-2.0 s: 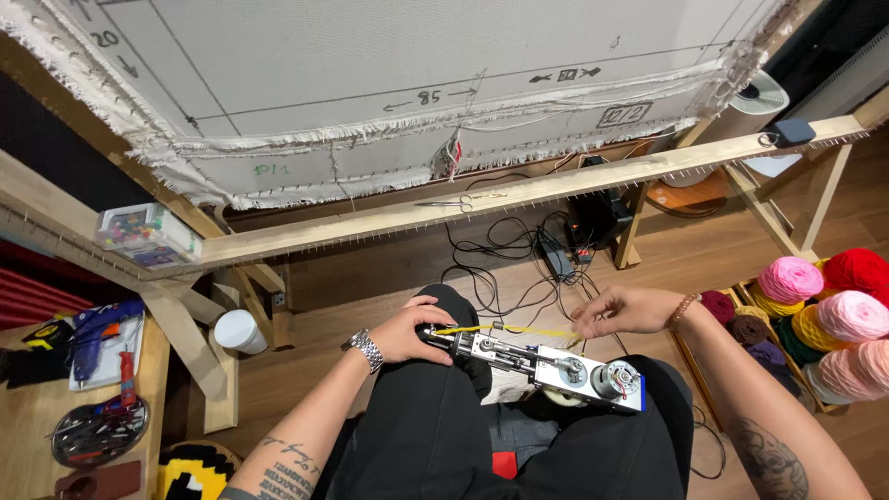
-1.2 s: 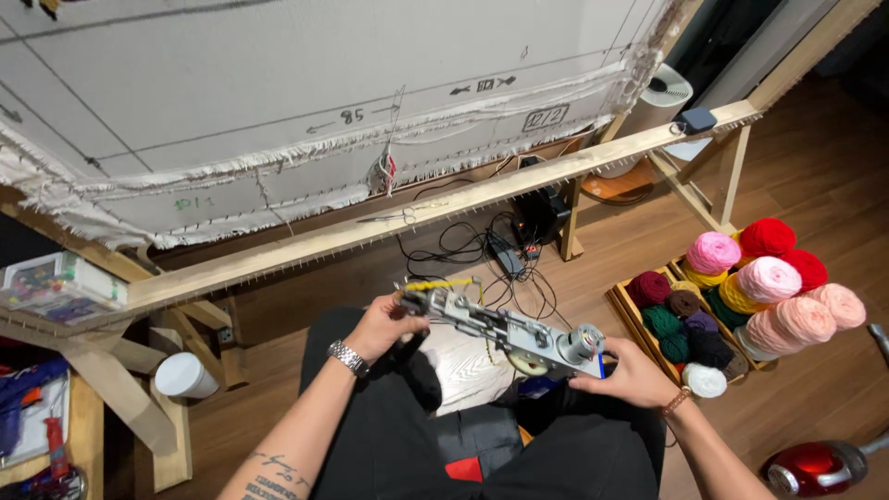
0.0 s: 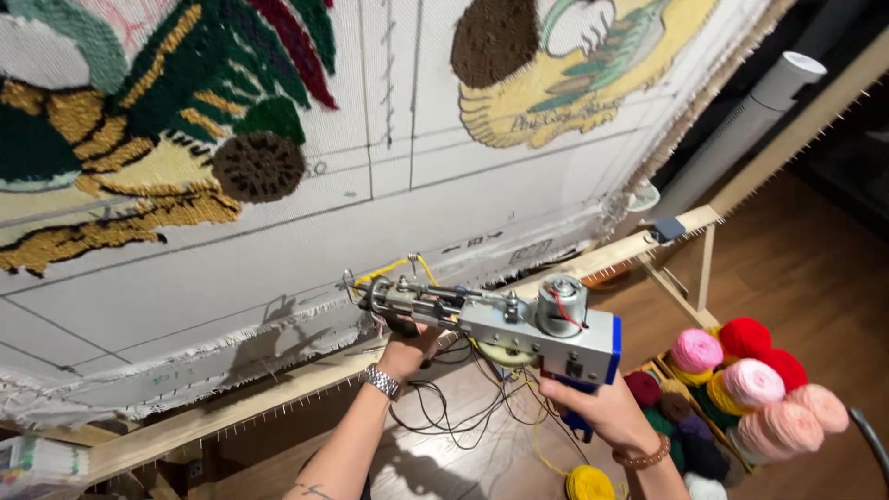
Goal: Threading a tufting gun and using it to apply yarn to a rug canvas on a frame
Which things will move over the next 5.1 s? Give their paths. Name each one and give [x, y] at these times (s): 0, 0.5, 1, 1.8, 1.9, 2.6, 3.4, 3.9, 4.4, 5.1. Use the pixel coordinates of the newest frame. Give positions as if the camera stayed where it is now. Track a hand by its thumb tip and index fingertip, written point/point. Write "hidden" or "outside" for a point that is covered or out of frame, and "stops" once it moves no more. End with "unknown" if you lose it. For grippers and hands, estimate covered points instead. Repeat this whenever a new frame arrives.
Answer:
silver and blue tufting gun: [514, 331] [353, 345] [279, 447] [318, 359] [333, 359] [252, 409] [373, 370] [311, 356] [321, 367] [336, 388]
yellow yarn strand: [424, 269] [323, 410] outside [226, 385] [232, 382] [178, 445] outside [542, 475] [607, 410] [487, 471]
left hand: [443, 323]/[426, 355] [313, 331]/[311, 342] [219, 398]/[241, 378] [221, 339]/[217, 353] [219, 339]/[221, 345] [185, 361]/[223, 317] [284, 361]/[295, 368] [217, 340]/[235, 365] [293, 334]/[303, 343] [264, 362]/[261, 364]
right hand: [544, 386]/[558, 361] [338, 491]/outside outside [319, 473]/[334, 434] [338, 464]/[351, 432] outside outside/[292, 468] outside [811, 390]/[792, 385] [504, 460]/[487, 414]

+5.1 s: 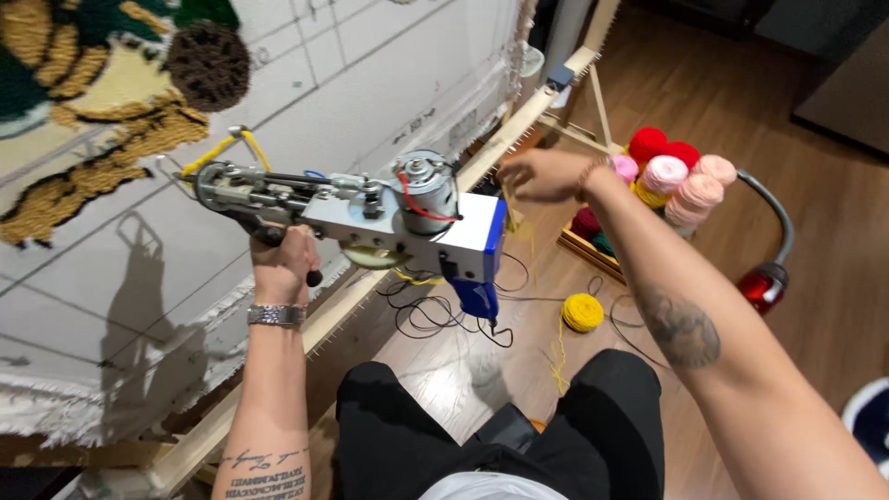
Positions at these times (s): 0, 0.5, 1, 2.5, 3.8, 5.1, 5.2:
silver and blue tufting gun: [372, 226] [383, 170] [389, 161] [348, 149] [248, 141] [248, 140] [265, 136]
yellow yarn strand: [511, 215] [323, 258] [335, 272] [302, 224] [282, 226] [272, 213] [256, 222]
left hand: [304, 230]/[303, 231] [301, 205]/[302, 214] [322, 211]/[308, 225] [251, 165]/[252, 164] [202, 145]/[210, 139] [182, 140]/[160, 174] [199, 143]/[212, 153]
right hand: [520, 196]/[494, 180] [419, 220]/[433, 234] [430, 216]/[448, 229] [379, 244]/[358, 221] [255, 235]/[241, 231] [267, 234]/[251, 205] [275, 238]/[265, 194]

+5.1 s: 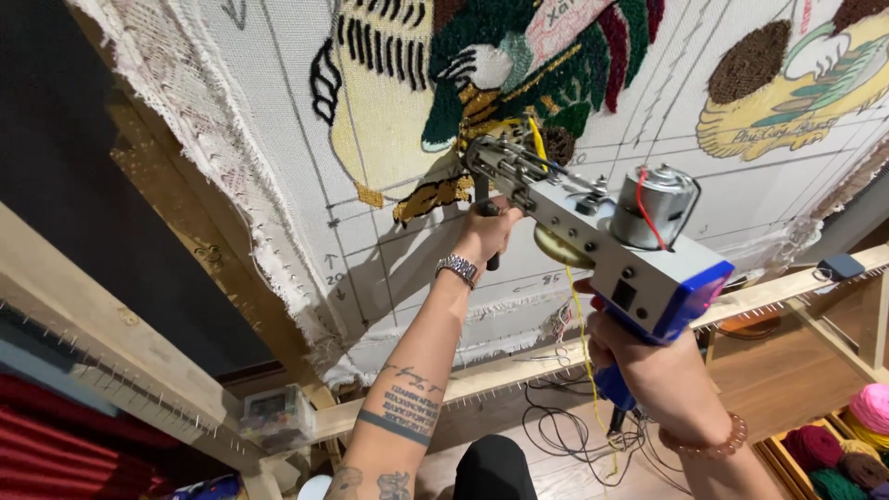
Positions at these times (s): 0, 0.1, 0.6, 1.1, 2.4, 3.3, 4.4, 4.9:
silver and blue tufting gun: [590, 239] [605, 242] [703, 276] [710, 272] [627, 251] [590, 226] [730, 271] [690, 261]
yellow yarn strand: [575, 297] [559, 298] [593, 315] [590, 328] [562, 305] [550, 283] [607, 311] [593, 314]
left hand: [521, 213]/[500, 230] [535, 221]/[531, 227] [589, 265]/[599, 267] [588, 271]/[601, 273] [560, 242]/[554, 252] [522, 221]/[533, 215] [611, 259]/[620, 261] [594, 262]/[602, 265]
right hand: [592, 320]/[586, 291] [607, 329]/[610, 292] [713, 372]/[686, 333] [722, 381]/[690, 332] [633, 351]/[639, 313] [588, 312]/[588, 280] [743, 382]/[710, 340] [706, 367]/[675, 320]

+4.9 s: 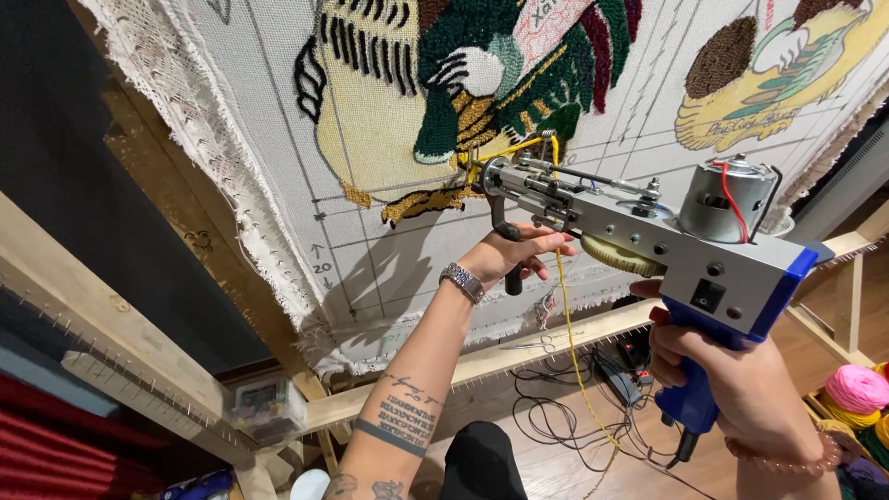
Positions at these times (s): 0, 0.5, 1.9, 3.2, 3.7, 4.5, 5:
silver and blue tufting gun: [646, 233] [606, 218] [623, 213] [648, 232] [632, 230] [684, 236] [692, 237]
yellow yarn strand: [564, 289] [555, 273] [543, 264] [562, 285] [555, 276] [589, 262] [592, 265]
left hand: [562, 239]/[572, 244] [545, 219]/[544, 224] [548, 213]/[558, 220] [564, 237]/[569, 242] [560, 230]/[563, 236] [466, 155]/[455, 151] [468, 156]/[460, 149]
right hand: [657, 325]/[632, 286] [607, 300]/[600, 264] [633, 295]/[615, 262] [662, 323]/[635, 284] [644, 310]/[625, 277] [701, 327]/[673, 292] [707, 332]/[678, 294]

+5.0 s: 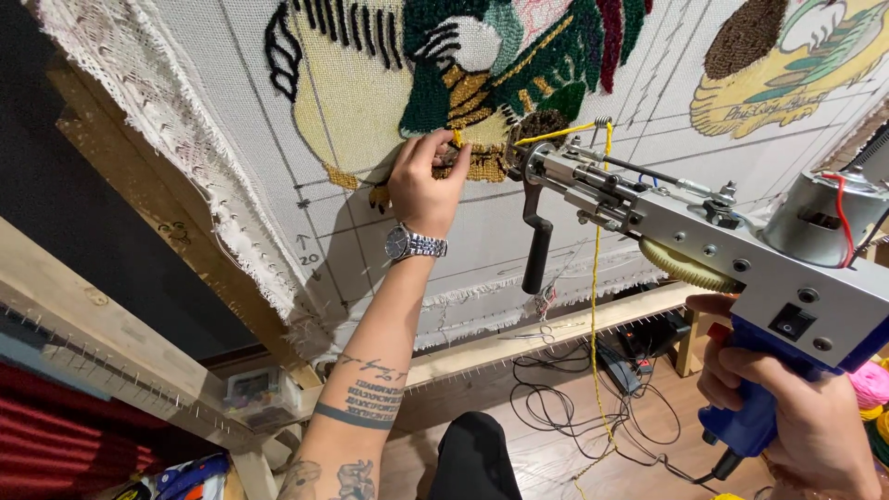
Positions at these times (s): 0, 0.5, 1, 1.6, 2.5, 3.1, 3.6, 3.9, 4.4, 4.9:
silver and blue tufting gun: [708, 244] [706, 247] [708, 250] [704, 253] [677, 248] [662, 238] [658, 237] [656, 232] [671, 238] [665, 231]
yellow yarn strand: [596, 271] [594, 272] [595, 274] [593, 277] [570, 282] [560, 278] [558, 279] [560, 278] [564, 275] [557, 276]
left hand: [463, 146]/[454, 138] [444, 155]/[445, 155] [445, 146]/[446, 143] [439, 134]/[442, 136] [454, 180]/[453, 171] [522, 246]/[535, 231] [536, 242]/[542, 239] stops
right hand: [721, 352]/[690, 306] [720, 355]/[688, 306] [725, 361]/[688, 311] [716, 362]/[690, 309] [698, 356]/[669, 310] [679, 348]/[648, 299] [676, 346]/[659, 320] [672, 341]/[650, 293] [692, 349]/[660, 307] [681, 337]/[647, 284]

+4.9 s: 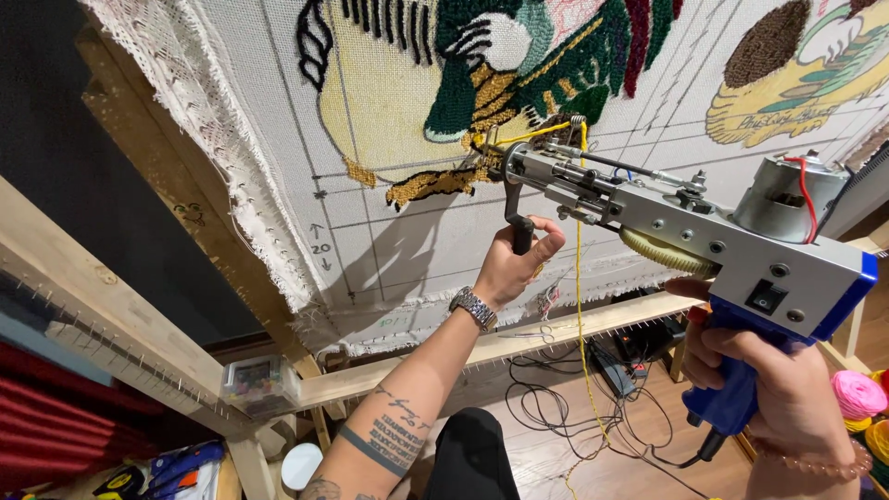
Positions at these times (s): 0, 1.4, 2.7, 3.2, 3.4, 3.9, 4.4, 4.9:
silver and blue tufting gun: [689, 231] [576, 209] [615, 208] [726, 247] [733, 248] [679, 239] [642, 219] [602, 211]
yellow yarn strand: [578, 271] [528, 262] [548, 249] [589, 281] [587, 289] [573, 290] [564, 276] [547, 257]
left hand: [560, 238]/[557, 239] [526, 196]/[514, 206] [550, 193]/[541, 197] [606, 236]/[617, 242] [610, 247]/[621, 236] [586, 243]/[598, 242] [567, 218]/[570, 236] [541, 200]/[541, 205]
right hand: [703, 334]/[668, 282] [569, 293]/[572, 267] [603, 286]/[596, 256] [736, 359]/[706, 317] [742, 364]/[704, 317] [696, 344]/[684, 329] [645, 317]/[645, 290] [610, 296]/[601, 261]

